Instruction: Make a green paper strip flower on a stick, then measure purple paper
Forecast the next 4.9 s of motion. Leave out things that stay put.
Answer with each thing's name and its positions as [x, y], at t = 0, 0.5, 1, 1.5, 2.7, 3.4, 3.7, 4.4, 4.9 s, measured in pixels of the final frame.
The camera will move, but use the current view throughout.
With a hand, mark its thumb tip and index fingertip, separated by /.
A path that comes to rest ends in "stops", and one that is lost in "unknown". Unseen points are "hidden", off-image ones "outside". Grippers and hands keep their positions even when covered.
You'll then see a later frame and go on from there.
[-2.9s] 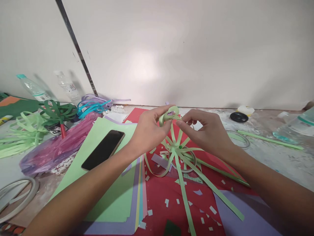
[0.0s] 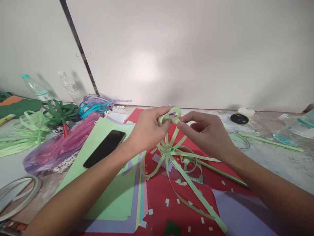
light green paper strip flower with purple tube: [168, 135] [168, 135] [167, 133] [170, 134] [190, 124] [191, 124] [193, 122] [171, 120] [173, 134]
left hand: [168, 121]/[175, 125] [171, 119]/[170, 125] [168, 115]/[175, 102] [176, 126]/[173, 120] [193, 124]/[193, 125] [181, 146]/[183, 140] [174, 149]/[174, 148] [160, 130]/[163, 128] [161, 144]/[174, 147]
right hand: [178, 125]/[181, 130] [177, 125]/[179, 128] [177, 123]/[179, 127] [186, 121]/[179, 123] [189, 114]/[189, 118] [197, 114]/[195, 116] [199, 111]/[198, 113] [184, 117]/[183, 122] [178, 126]/[177, 117]

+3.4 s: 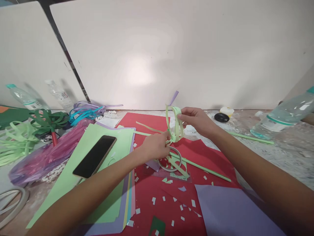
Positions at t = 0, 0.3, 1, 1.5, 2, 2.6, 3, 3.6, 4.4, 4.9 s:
light green paper strip flower with purple tube: [174, 126] [175, 124] [154, 123] [157, 136] [152, 139] [146, 141] [147, 142] [158, 133] [158, 133] [159, 137]
left hand: [167, 147]/[169, 141] [160, 150]/[161, 150] [145, 133]/[149, 131] [147, 146]/[159, 148] [159, 138]/[152, 148] [147, 140]/[147, 150] [147, 133]/[145, 146] [155, 120]/[141, 126] [157, 118]/[156, 127] [156, 120]/[152, 129]
right hand: [177, 116]/[177, 118] [179, 114]/[179, 116] [165, 120]/[165, 125] [161, 129]/[161, 120] [150, 126]/[149, 122] [128, 130]/[128, 126] [131, 125]/[134, 126] [164, 104]/[161, 109] [163, 114]/[160, 108] [169, 115]/[164, 105]

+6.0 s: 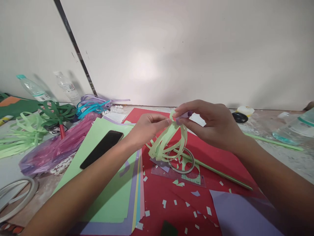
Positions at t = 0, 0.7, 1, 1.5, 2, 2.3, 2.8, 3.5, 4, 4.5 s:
light green paper strip flower with purple tube: [170, 140] [176, 145] [178, 148] [177, 149] [166, 139] [161, 138] stops
left hand: [174, 119]/[170, 130] [175, 120]/[170, 129] [177, 119]/[173, 127] [174, 121]/[172, 120] [174, 122]/[177, 121] [175, 123]/[178, 123] [171, 123]/[176, 126] stops
right hand: [182, 120]/[175, 117] [180, 122]/[174, 123] [175, 123]/[172, 124] [174, 125]/[175, 126] [175, 122]/[175, 127] [175, 122]/[175, 127] [174, 124]/[173, 129] stops

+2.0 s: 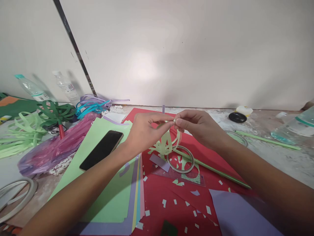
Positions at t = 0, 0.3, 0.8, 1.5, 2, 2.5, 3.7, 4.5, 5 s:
light green paper strip flower with purple tube: [165, 139] [161, 138] [160, 137] [160, 137] [160, 137] [160, 138] [162, 139] [162, 138] [156, 132]
left hand: [174, 122]/[176, 121] [174, 122]/[177, 123] [171, 123]/[176, 126] [172, 123]/[177, 125] [172, 124]/[177, 128] [172, 123]/[178, 126] [175, 123]/[176, 127] [171, 124]/[172, 127] [143, 108]/[145, 108]
right hand: [175, 122]/[175, 127] [175, 122]/[175, 127] [174, 124]/[173, 129] [175, 123]/[174, 129] [175, 124]/[174, 130] [175, 124]/[175, 130] [179, 124]/[176, 127] [181, 118]/[179, 123] [166, 110]/[170, 113]

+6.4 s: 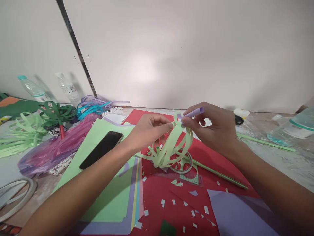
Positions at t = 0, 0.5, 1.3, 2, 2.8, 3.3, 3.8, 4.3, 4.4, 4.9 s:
light green paper strip flower with purple tube: [174, 143] [172, 144] [172, 145] [170, 145] [171, 144] [176, 147] [175, 148] [174, 145] [172, 145] [170, 136]
left hand: [175, 125]/[173, 132] [174, 125]/[172, 133] [176, 126]/[172, 135] [175, 124]/[172, 133] [178, 129]/[178, 136] [178, 137]/[184, 134] [184, 133]/[177, 137] [174, 130]/[172, 131] [171, 128]/[170, 129] [174, 130]/[177, 133]
right hand: [183, 118]/[186, 121] [184, 121]/[184, 122] [183, 124]/[182, 123] [181, 125]/[181, 124] [182, 116]/[180, 120] [183, 112]/[179, 116] [178, 121]/[178, 123] [178, 116]/[179, 122] [182, 116]/[189, 121] [178, 126]/[172, 129]

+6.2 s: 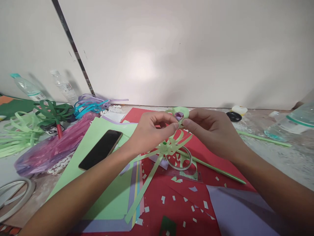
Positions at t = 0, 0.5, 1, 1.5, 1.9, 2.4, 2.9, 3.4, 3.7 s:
left hand: [179, 125]/[179, 129] [180, 123]/[179, 127] [180, 123]/[178, 128] [181, 121]/[179, 126] [180, 122]/[178, 128] [179, 121]/[176, 124] [174, 126]/[170, 126] [173, 128]/[169, 127] [177, 122]/[174, 124]
right hand: [182, 121]/[185, 130] [183, 121]/[185, 128] [184, 120]/[185, 128] [181, 125]/[180, 126] [183, 123]/[181, 127] [182, 122]/[180, 125] [183, 117]/[189, 120] [181, 117]/[181, 131] [184, 113]/[187, 123]

